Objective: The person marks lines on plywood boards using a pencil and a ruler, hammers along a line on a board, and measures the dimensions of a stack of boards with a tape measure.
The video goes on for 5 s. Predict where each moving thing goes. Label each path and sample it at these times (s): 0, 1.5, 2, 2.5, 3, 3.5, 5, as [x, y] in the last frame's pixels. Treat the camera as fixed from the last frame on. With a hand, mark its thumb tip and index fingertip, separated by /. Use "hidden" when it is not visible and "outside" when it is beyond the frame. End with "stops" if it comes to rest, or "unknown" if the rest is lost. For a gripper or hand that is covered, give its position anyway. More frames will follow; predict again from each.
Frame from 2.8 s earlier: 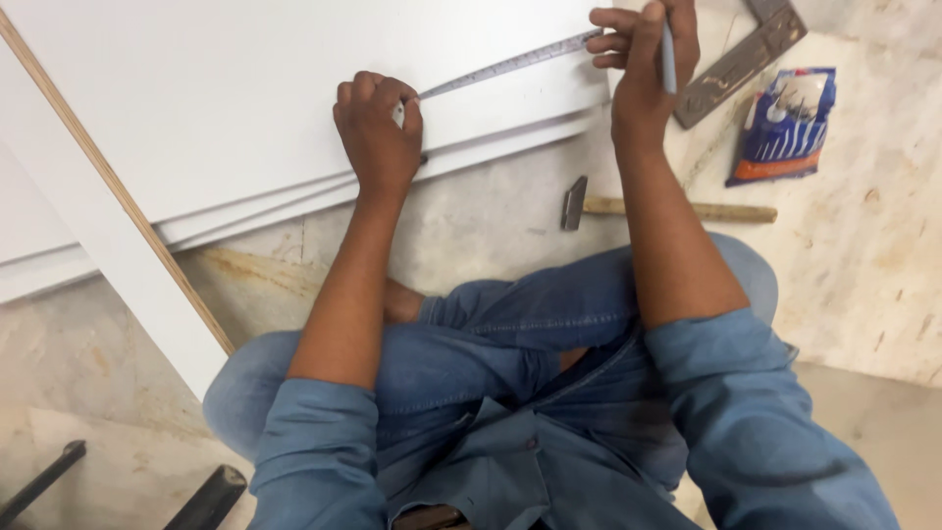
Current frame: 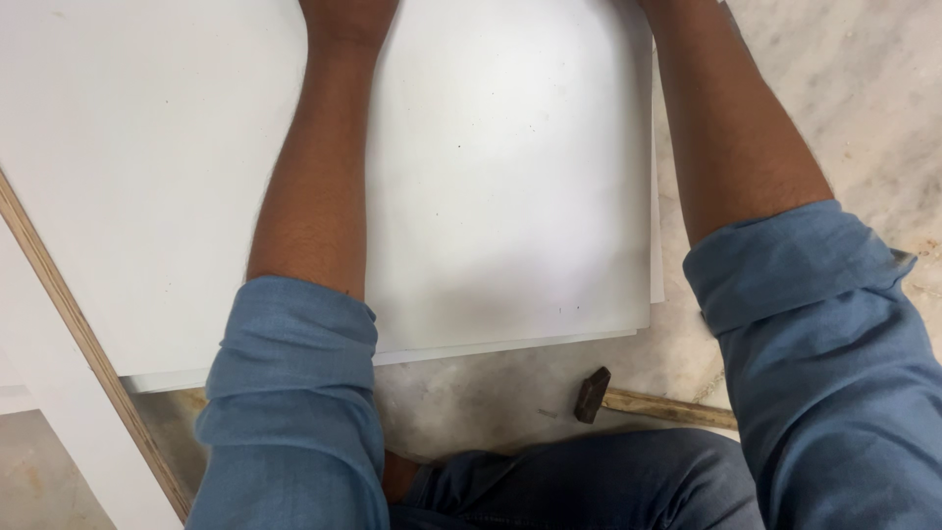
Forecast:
blue-grey pencil: hidden hidden hidden [573, 285] [544, 353] [553, 361] [526, 390]
narrow white plywood strip: [59, 375] [59, 375] [59, 375] [59, 375] [59, 375] [59, 375] [427, 143]

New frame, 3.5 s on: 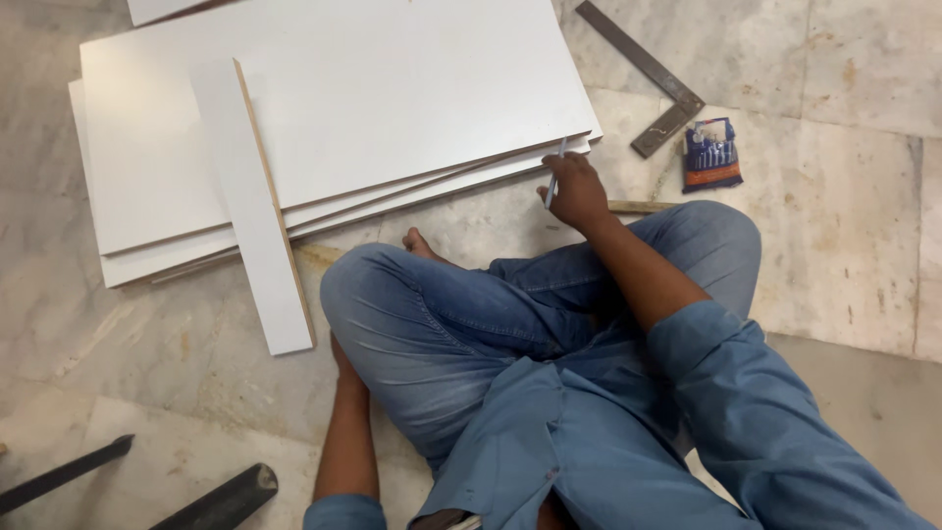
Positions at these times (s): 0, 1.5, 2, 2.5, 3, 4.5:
blue-grey pencil: [555, 174] [544, 168] [528, 174] [528, 168] [534, 164] [540, 170]
narrow white plywood strip: [253, 206] [462, 76] [471, 83] [471, 85] [473, 93] [476, 105]
left hand: [367, 312]/[356, 297] [487, 133]/[430, 126] [478, 73]/[438, 15] [468, 72]/[424, 17] [467, 74]/[422, 22] [468, 64]/[436, 41]
right hand: [542, 193]/[548, 161] [517, 193]/[532, 147] [514, 212]/[521, 147] [523, 198]/[520, 145] [537, 189]/[527, 143] [532, 187]/[530, 150]

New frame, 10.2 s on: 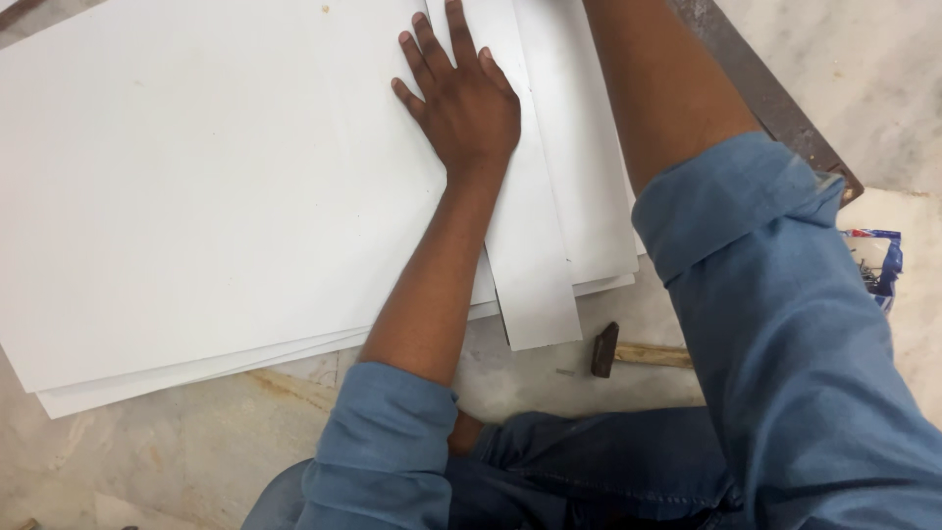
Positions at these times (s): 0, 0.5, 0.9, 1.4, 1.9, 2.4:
blue-grey pencil: hidden hidden [636, 385] [579, 308] [573, 303] [571, 301]
narrow white plywood strip: [515, 155] [517, 192] [509, 194] [497, 196] [489, 176] [487, 181]
left hand: [483, 57]/[446, 1] [480, 59]/[451, 32] unknown

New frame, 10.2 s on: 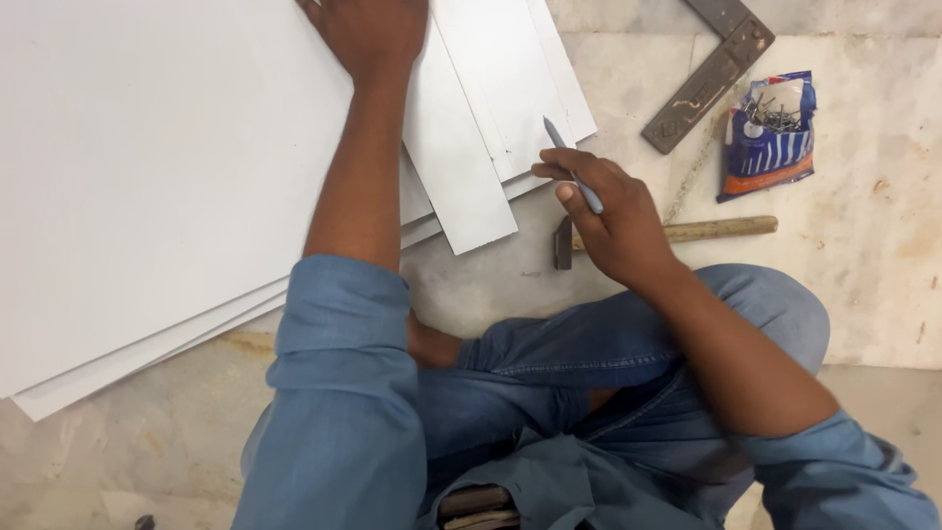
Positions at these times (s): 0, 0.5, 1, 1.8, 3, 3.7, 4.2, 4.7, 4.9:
blue-grey pencil: [573, 165] [642, 135] [613, 186] [564, 211] stops
narrow white plywood strip: hidden [377, 124] [263, 191] [236, 256] stops
wooden-handled hammer: [674, 233] [674, 233] [674, 233] [686, 240] [603, 184] [570, 187] [559, 189] stops
right hand: [559, 189]/[550, 157] [625, 125]/[632, 134] [628, 195]/[611, 183] [645, 240]/[653, 218] [609, 249]/[610, 196] [597, 270]/[606, 231] [596, 283]/[597, 235] stops

